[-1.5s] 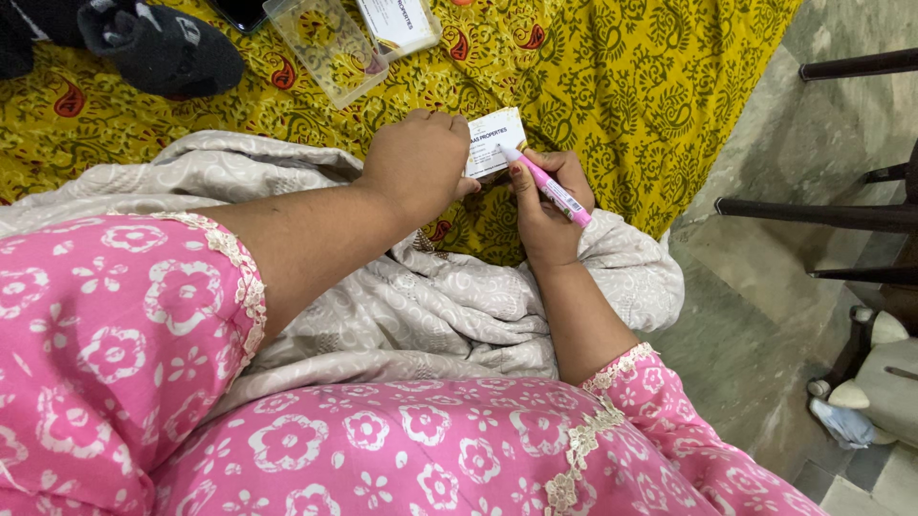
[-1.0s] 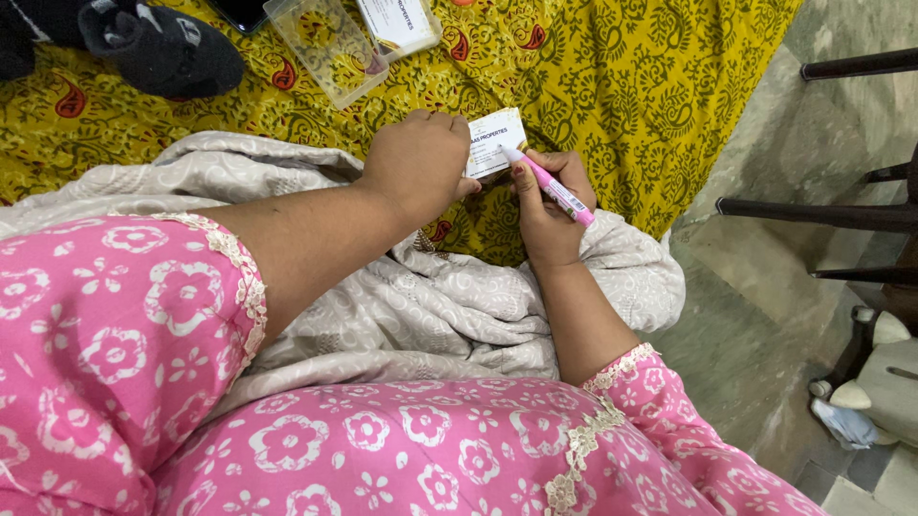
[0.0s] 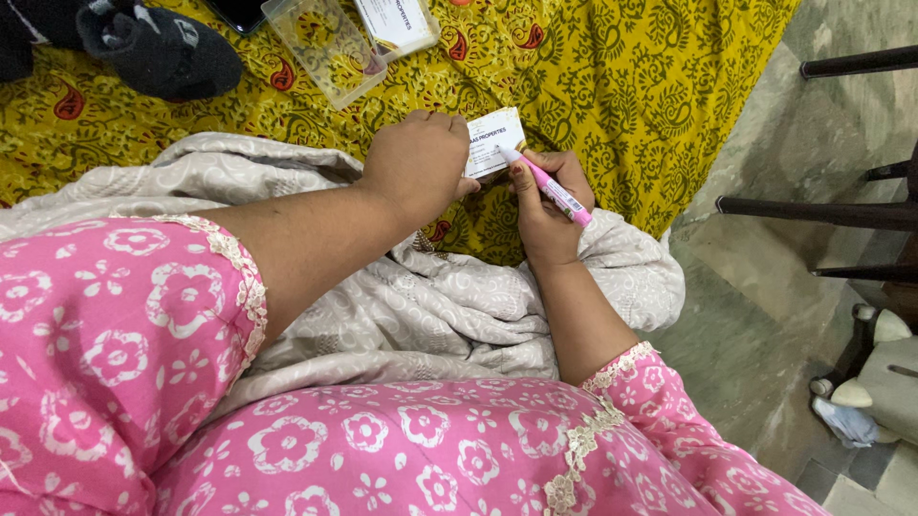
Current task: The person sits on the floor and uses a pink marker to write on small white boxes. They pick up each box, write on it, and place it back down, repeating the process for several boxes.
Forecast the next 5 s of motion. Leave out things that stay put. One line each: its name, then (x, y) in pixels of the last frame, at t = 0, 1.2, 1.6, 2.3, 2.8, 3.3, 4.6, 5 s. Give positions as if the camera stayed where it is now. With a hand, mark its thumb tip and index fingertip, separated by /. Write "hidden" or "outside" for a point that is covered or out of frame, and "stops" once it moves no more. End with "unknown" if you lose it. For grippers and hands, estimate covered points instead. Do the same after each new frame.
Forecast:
pink marker pen: (549, 186) (550, 185) (549, 186) (543, 191) (583, 173) (548, 192) (526, 201) (526, 202)
right hand: (516, 164)/(525, 164) (519, 164)/(529, 166) (519, 163)/(529, 166) (516, 165)/(528, 167) (556, 154)/(566, 145) (529, 171)/(538, 160) (507, 178)/(514, 175) (508, 177)/(513, 176)

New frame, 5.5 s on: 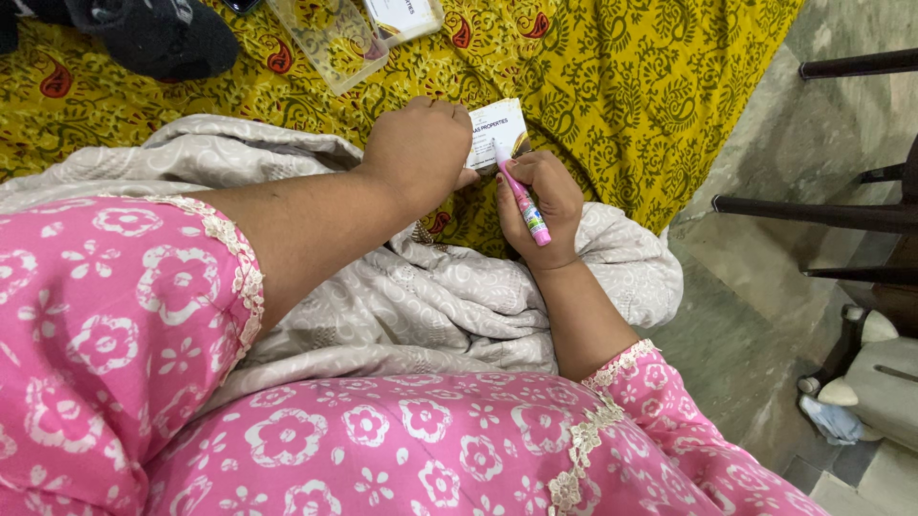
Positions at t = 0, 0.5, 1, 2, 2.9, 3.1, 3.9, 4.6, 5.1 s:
pink marker pen: (522, 198) (519, 199) (527, 195) (814, 153) (564, 150) stops
right hand: (505, 176)/(512, 173) (502, 180)/(510, 179) (507, 174)/(514, 172) (701, 144)/(715, 131) (531, 140)/(545, 135) (529, 140)/(543, 137) stops

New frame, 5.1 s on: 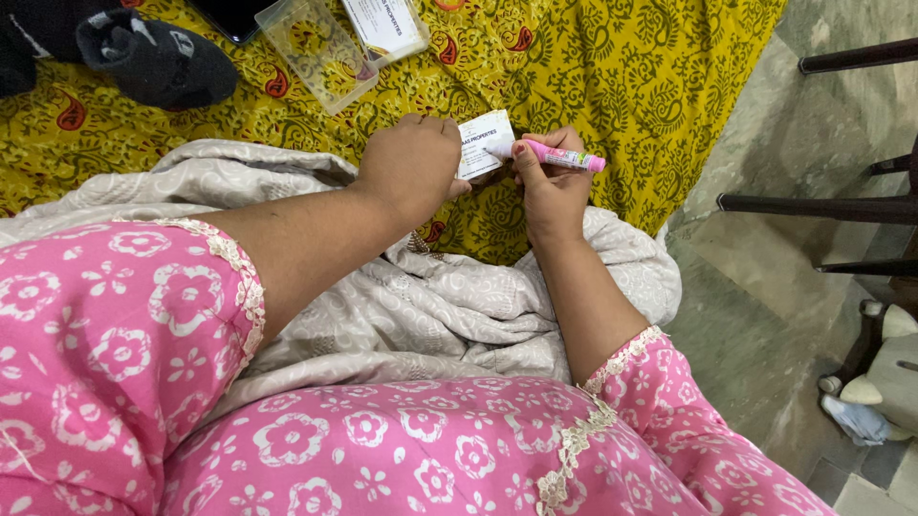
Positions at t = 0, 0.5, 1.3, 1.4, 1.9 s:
pink marker pen: (548, 155) (550, 155) (576, 149) (571, 157) (551, 182)
right hand: (517, 143)/(531, 146) (520, 143)/(534, 146) (554, 140)/(556, 125) (551, 145)/(543, 129) (517, 168)/(523, 153)

